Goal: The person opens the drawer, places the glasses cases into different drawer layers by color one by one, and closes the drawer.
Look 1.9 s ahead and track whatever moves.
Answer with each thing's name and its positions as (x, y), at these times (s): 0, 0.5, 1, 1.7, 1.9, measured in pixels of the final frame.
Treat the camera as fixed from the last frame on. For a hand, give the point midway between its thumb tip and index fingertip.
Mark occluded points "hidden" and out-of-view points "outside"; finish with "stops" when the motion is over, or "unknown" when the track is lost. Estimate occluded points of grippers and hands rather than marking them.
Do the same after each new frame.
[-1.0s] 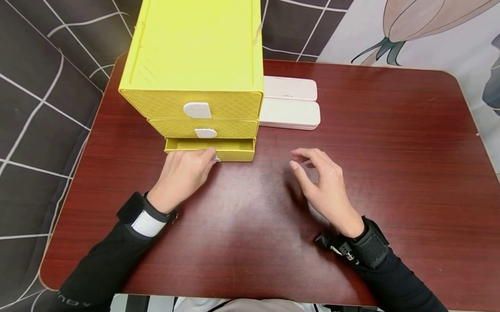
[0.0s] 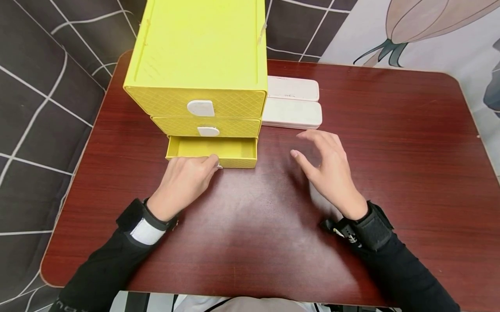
right hand: (300, 145) (300, 138) (300, 131) (291, 124) (288, 123)

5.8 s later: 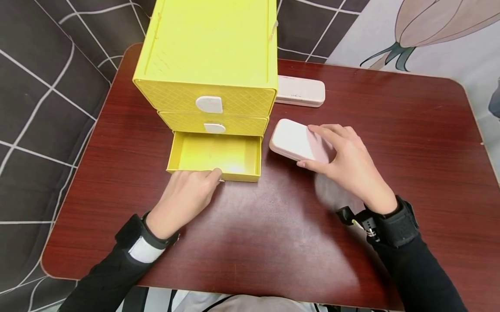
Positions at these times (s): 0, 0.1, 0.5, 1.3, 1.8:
yellow plastic drawer: (216, 157) (216, 157) (215, 158) (213, 161) (212, 174)
plain pale pink glasses case: (302, 144) (300, 146) (289, 156) (253, 157) (233, 156)
right hand: (308, 146) (306, 149) (295, 160) (259, 161) (239, 159)

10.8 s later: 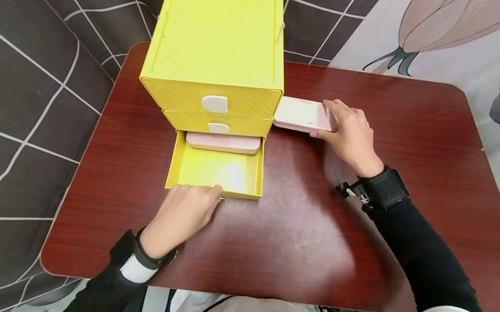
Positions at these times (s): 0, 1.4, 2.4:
yellow plastic drawer: hidden (215, 167) (216, 177)
pale pink glasses case with small lettering: hidden (291, 161) (240, 158)

